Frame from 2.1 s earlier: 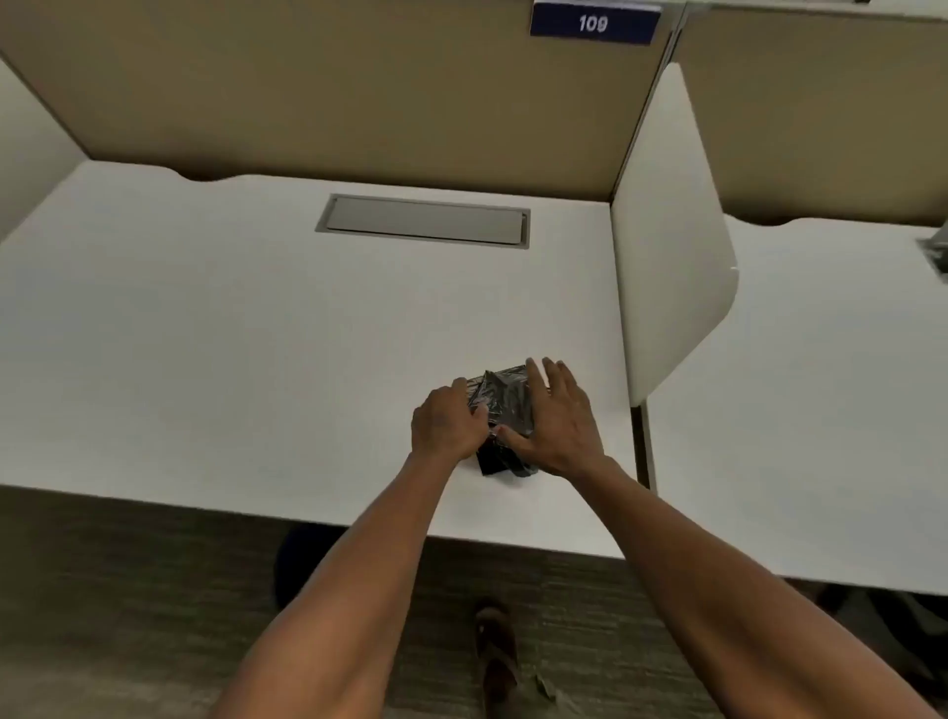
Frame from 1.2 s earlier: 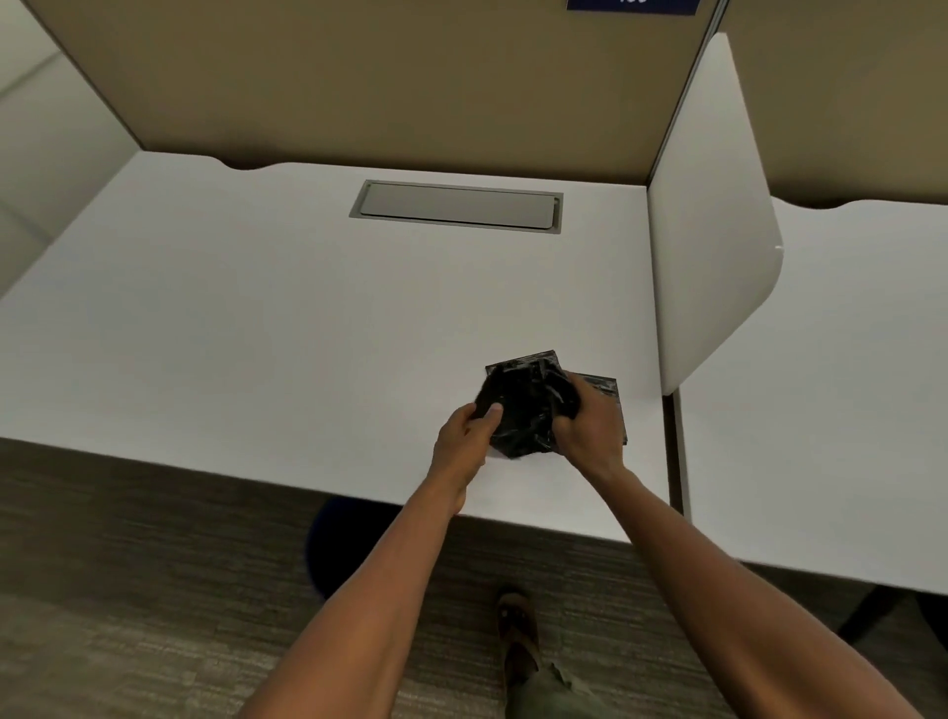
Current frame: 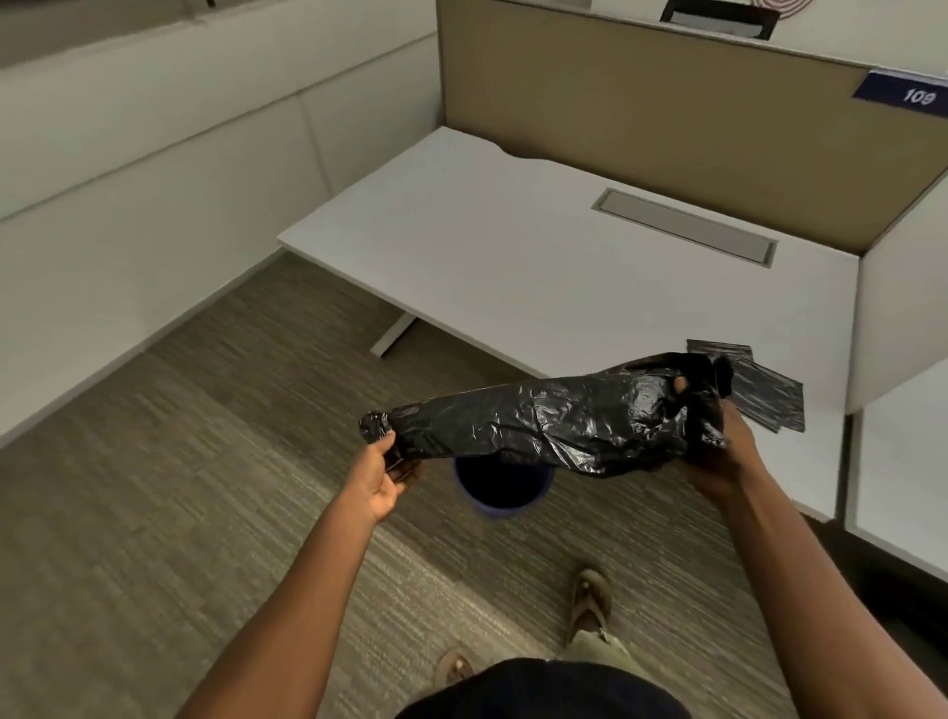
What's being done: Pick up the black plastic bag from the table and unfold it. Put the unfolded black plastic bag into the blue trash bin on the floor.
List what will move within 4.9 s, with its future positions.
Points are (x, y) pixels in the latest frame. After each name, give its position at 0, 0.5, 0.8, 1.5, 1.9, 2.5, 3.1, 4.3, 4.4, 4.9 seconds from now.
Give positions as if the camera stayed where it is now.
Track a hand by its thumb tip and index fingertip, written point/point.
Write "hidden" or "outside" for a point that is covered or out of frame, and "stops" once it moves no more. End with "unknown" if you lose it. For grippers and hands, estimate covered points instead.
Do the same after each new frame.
black plastic bag: (555, 422) (538, 446) (501, 462) (503, 425) (530, 446) (541, 479) (540, 442) (498, 389) (501, 396) (498, 466)
left hand: (397, 436)/(412, 436) (508, 476)/(496, 445) (490, 471)/(486, 432) (417, 394)/(411, 382) (479, 430)/(487, 409) (432, 488)/(422, 496) (451, 420)/(458, 421) (438, 373)/(447, 395) (444, 384)/(454, 398) (449, 457)/(459, 475)
right hand: (675, 380)/(675, 377) (547, 423)/(543, 422) (521, 410)/(519, 416) (603, 464)/(601, 468) (550, 440)/(546, 406) (571, 397)/(566, 421) (598, 368)/(589, 392) (543, 356)/(542, 374) (540, 365)/(540, 377) (531, 436)/(537, 463)

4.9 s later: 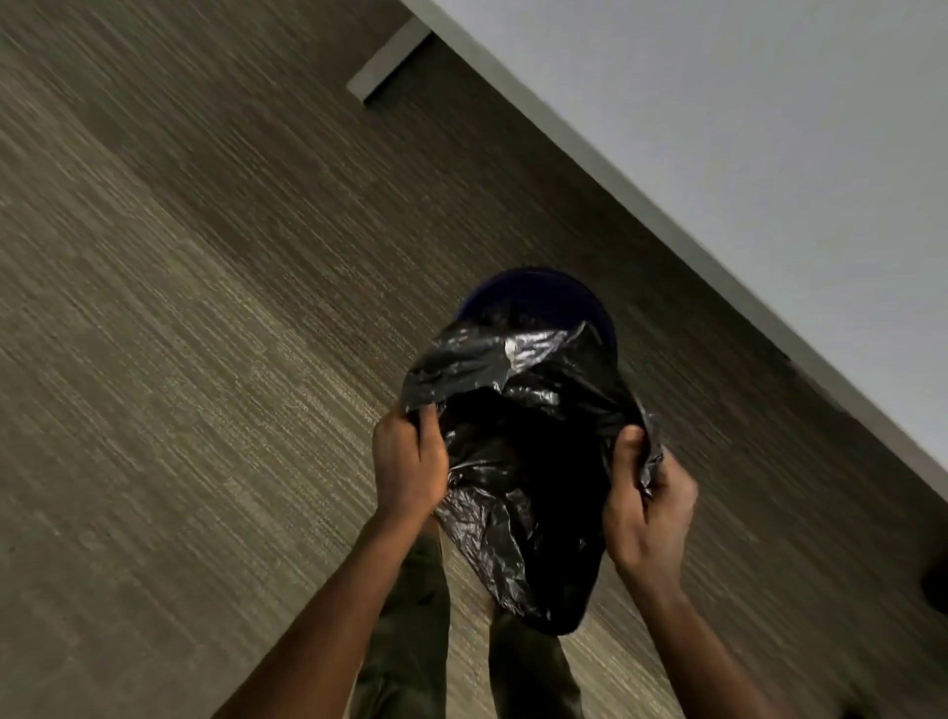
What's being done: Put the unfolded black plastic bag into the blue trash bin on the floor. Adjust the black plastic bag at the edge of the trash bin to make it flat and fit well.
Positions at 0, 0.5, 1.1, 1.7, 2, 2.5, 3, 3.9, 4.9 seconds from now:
black plastic bag: (529, 460) (536, 397) (522, 374) (526, 342) (530, 333) (533, 327) (533, 333) (537, 345) (527, 350)
left hand: (427, 395)/(440, 441) (428, 324)/(433, 324) (435, 351)/(434, 367) (448, 280)/(450, 298) (451, 273)/(454, 294) (449, 264)/(452, 287) (457, 296)/(462, 316) (468, 409)/(470, 405) (435, 426)/(451, 404)
right hand: (631, 428)/(622, 486) (649, 347)/(632, 355) (605, 359)/(594, 377) (618, 298)/(623, 305) (619, 285)/(625, 302) (614, 279)/(618, 301) (604, 303)/(606, 313) (597, 413)/(591, 401) (583, 441)/(579, 433)

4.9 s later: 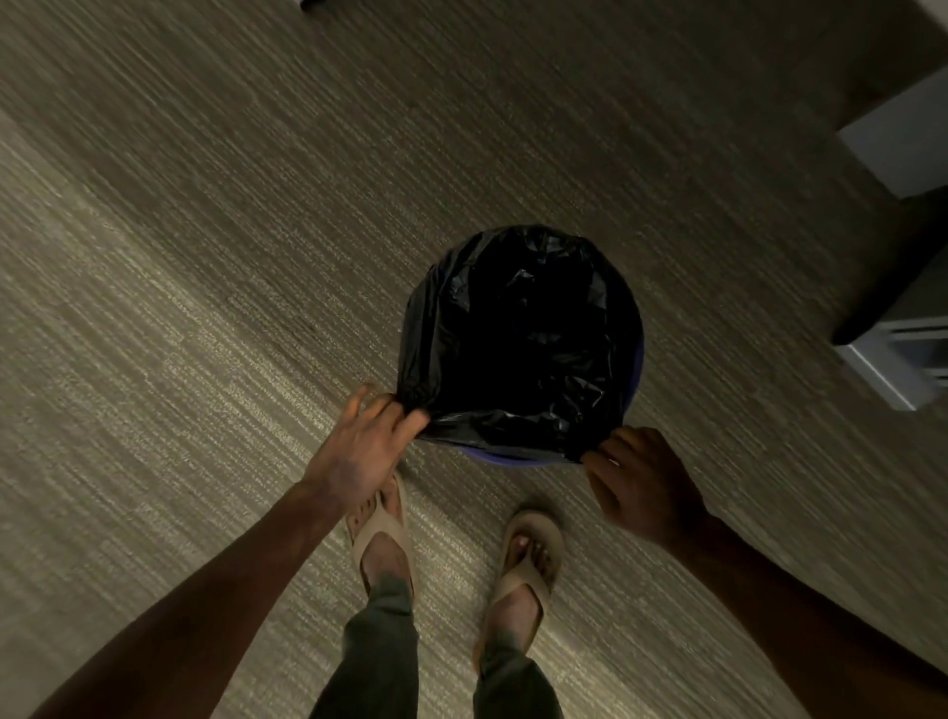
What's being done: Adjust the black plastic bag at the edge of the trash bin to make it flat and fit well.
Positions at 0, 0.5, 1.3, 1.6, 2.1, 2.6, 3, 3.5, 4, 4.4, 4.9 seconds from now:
black plastic bag: (518, 344) (523, 347) (524, 342) (525, 341) (524, 340) (531, 339) (531, 339) (530, 339) (527, 342) (503, 312) (373, 123)
blue round trash bin: (523, 348) (523, 348) (523, 348) (523, 348) (523, 348) (529, 340) (529, 340) (527, 340) (525, 341) (498, 309) (363, 119)
left hand: (392, 449)/(413, 420) (407, 461)/(432, 444) (419, 322)/(430, 324) (420, 311)/(430, 306) (494, 420)/(487, 382) (477, 385)/(462, 353) (461, 370)/(478, 312) (457, 385)/(472, 338) (445, 425)/(436, 414) (426, 387)/(414, 370) (312, 233)/(296, 220)
right hand: (596, 470)/(591, 459) (606, 478)/(586, 444) (639, 326)/(627, 339) (616, 324)/(640, 307) (529, 409)/(552, 393) (555, 364)/(571, 310) (554, 331)/(562, 279) (553, 418)/(569, 373) (603, 416)/(595, 427) (573, 398)/(573, 384) (457, 218)/(465, 211)

